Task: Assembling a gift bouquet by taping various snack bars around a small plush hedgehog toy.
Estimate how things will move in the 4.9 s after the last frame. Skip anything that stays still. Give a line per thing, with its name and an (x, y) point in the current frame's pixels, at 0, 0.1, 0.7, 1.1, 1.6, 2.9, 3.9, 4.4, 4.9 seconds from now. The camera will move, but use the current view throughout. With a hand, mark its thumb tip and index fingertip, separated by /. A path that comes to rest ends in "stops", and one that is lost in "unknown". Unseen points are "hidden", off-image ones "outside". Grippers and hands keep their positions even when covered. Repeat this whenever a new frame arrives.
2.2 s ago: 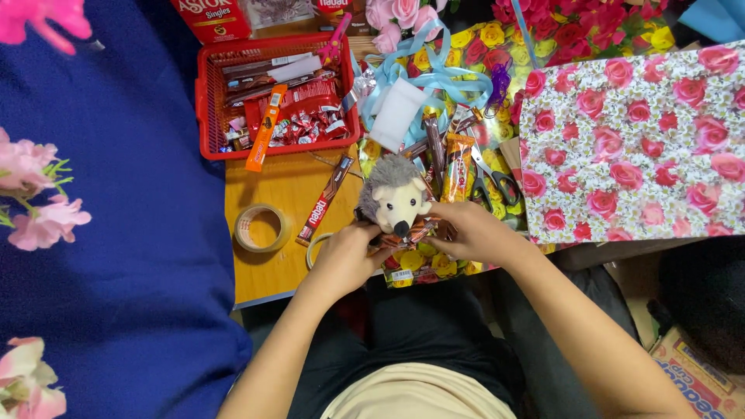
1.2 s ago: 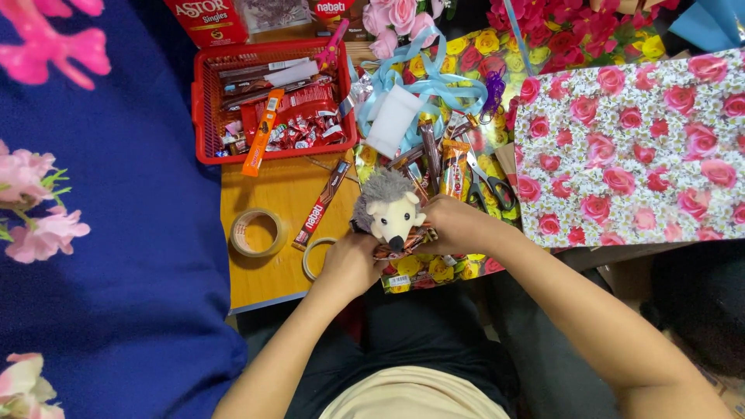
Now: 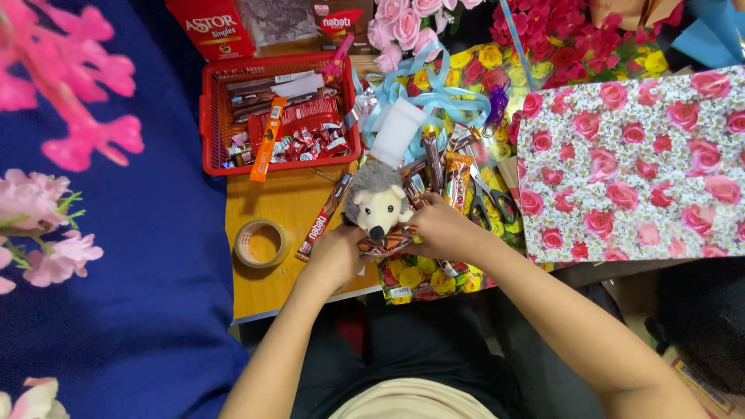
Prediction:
orange snack packet: (458, 182) (458, 182) (458, 182) (458, 182) (452, 196) (415, 289) (446, 287) (459, 287) (408, 314)
left hand: (373, 257)/(368, 238) (372, 257)/(367, 238) (377, 264)/(368, 244) (363, 258)/(368, 236) (366, 262)/(367, 237) (399, 315)/(399, 300) (312, 245)/(310, 238) (305, 260)/(310, 253) (406, 332)/(401, 299)
right hand: (397, 253)/(400, 238) (397, 252)/(400, 237) (394, 255)/(391, 228) (401, 260)/(393, 227) (462, 195)/(461, 176) (413, 291)/(413, 287) (460, 261)/(456, 257) (472, 248)/(462, 263) (419, 294)/(415, 285)

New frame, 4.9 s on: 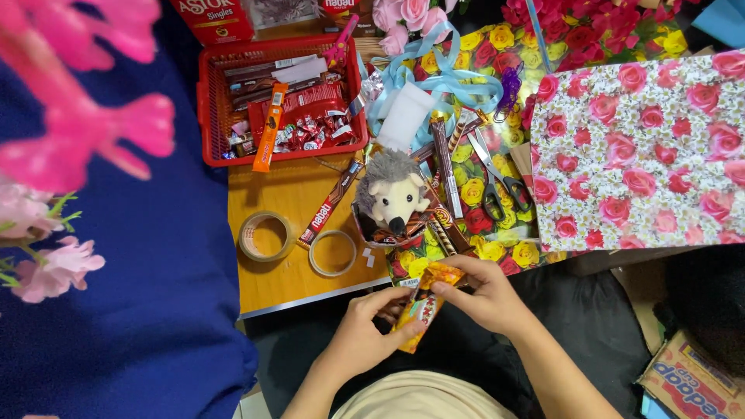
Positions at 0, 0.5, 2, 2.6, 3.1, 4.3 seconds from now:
orange snack packet: (424, 306) (463, 215) (457, 204) stops
thin white tape roll: (332, 253) (330, 250) (380, 275) (388, 268) (394, 269) (414, 289)
left hand: (421, 325)/(415, 290) (338, 278)/(337, 271) (404, 335)/(402, 329) (402, 327)/(402, 320) (403, 324)/(396, 308) (425, 314)/(410, 285)
right hand: (434, 286)/(429, 276) (482, 204)/(494, 190) (405, 314)/(407, 294) (403, 313)/(406, 270) (420, 297)/(416, 291) (413, 295)/(414, 288)

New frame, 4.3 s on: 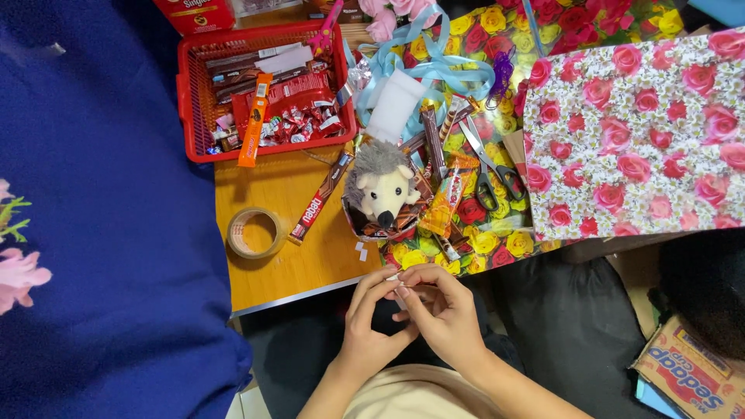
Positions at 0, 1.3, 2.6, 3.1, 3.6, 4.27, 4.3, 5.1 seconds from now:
thin white tape roll: (392, 297) (366, 303) (363, 304) (363, 306) (362, 306) (361, 306) (361, 306) (326, 276)
black-handled scissors: (489, 169) (483, 164) (446, 310) (438, 312) (437, 312) (430, 310) (430, 310) (515, 189)
left hand: (416, 312)/(401, 283) (383, 293)/(387, 293) (389, 291)/(393, 297) (391, 295)/(395, 299) (390, 296)/(394, 298) (386, 294)/(392, 296) (385, 294)/(392, 296) (340, 264)/(344, 263)
right hand: (403, 293)/(404, 286) (488, 194)/(506, 144) (461, 356)/(437, 296) (453, 352)/(426, 301) (452, 352)/(424, 302) (442, 346)/(423, 302) (440, 344)/(423, 300) (515, 220)/(537, 178)

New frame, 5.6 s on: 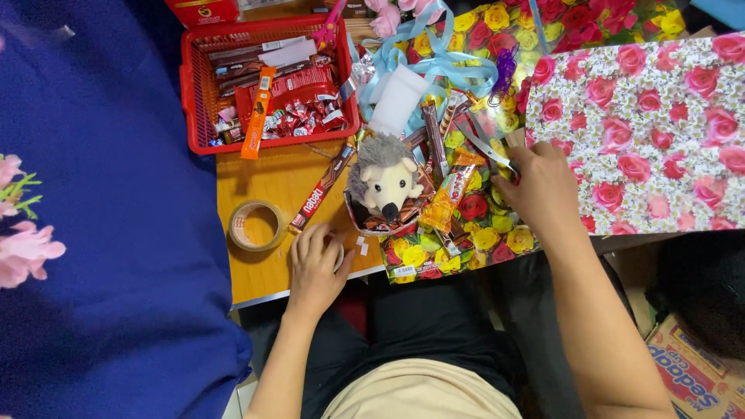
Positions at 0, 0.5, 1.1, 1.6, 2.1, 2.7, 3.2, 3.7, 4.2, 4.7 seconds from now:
orange snack packet: (451, 191) (451, 191) (451, 191) (451, 191) (451, 191) (451, 191) (456, 184) (458, 230) (413, 287) (401, 289)
left hand: (351, 250)/(343, 238) (350, 249)/(338, 239) (343, 246)/(335, 238) (445, 259)/(460, 238) (425, 271)/(428, 263) (417, 271)/(418, 254) (439, 246)/(461, 210) (455, 268)/(471, 249) (395, 281)/(395, 281) (365, 278)/(374, 284)
right hand: (498, 182)/(511, 158) (425, 242)/(423, 229) (425, 241)/(420, 236) (492, 218)/(486, 208) (499, 217)/(492, 208) (459, 236)/(452, 231) (490, 231)/(483, 225) (521, 246)/(524, 251) (452, 261)/(459, 277) (431, 269)/(424, 268)

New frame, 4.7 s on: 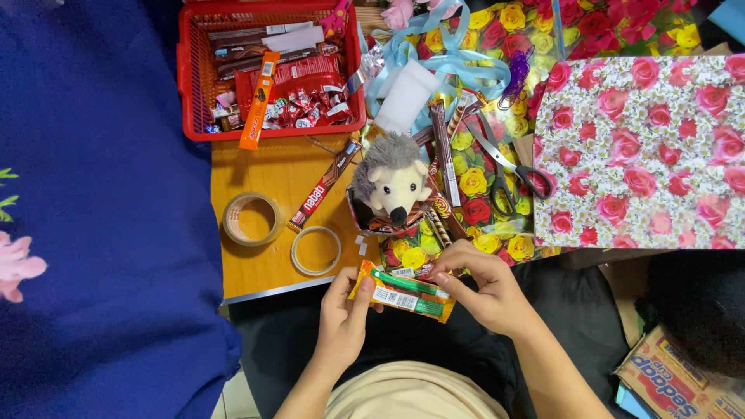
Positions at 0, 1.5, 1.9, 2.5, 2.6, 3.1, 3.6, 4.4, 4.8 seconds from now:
orange snack packet: (403, 292) (395, 291) (387, 299) (358, 275) (358, 276) (353, 272) (357, 272) (355, 262) (353, 261)
left hand: (368, 281)/(376, 287) (406, 318)/(394, 287) (387, 323)/(383, 278) (374, 304)/(370, 268) (374, 306)/(370, 275) (367, 304)/(356, 268) (370, 303)/(364, 271) (375, 297)/(359, 257) (374, 294)/(356, 255)
right hand: (439, 276)/(431, 275) (440, 270)/(433, 268) (426, 295)/(415, 294) (403, 300)/(394, 300) (401, 299)/(399, 301) (394, 304)/(384, 297) (389, 303)/(401, 289) (384, 290)/(390, 273) (379, 290)/(386, 276)

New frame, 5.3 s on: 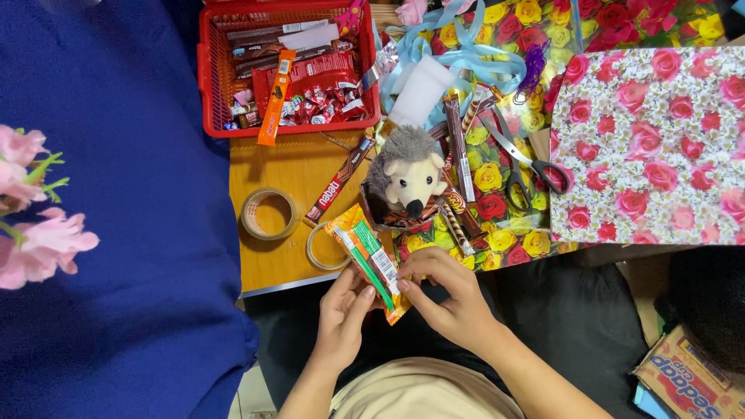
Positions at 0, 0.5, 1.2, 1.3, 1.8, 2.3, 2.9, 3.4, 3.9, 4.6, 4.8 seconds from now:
orange snack packet: (369, 262) (370, 265) (368, 263) (368, 263) (371, 262) (366, 263) (370, 267) (355, 262) (352, 260) (374, 282) (369, 297)
left hand: (373, 289)/(377, 261) (375, 292)/(380, 261) (374, 293)/(373, 258) (375, 293)/(375, 259) (375, 292)/(377, 257) (372, 292)/(372, 258) (374, 296)/(376, 262) (371, 295)/(368, 257) (373, 290)/(367, 252) (387, 337)/(363, 297) (371, 337)/(364, 312)
right hand: (403, 284)/(399, 276) (400, 297)/(393, 285) (399, 299)/(392, 283) (397, 299)/(392, 286) (397, 299)/(390, 288) (395, 300)/(387, 279) (396, 298)/(395, 294) (393, 293)/(390, 277) (391, 292)/(391, 283) (382, 320)/(383, 315) (377, 327)/(374, 313)

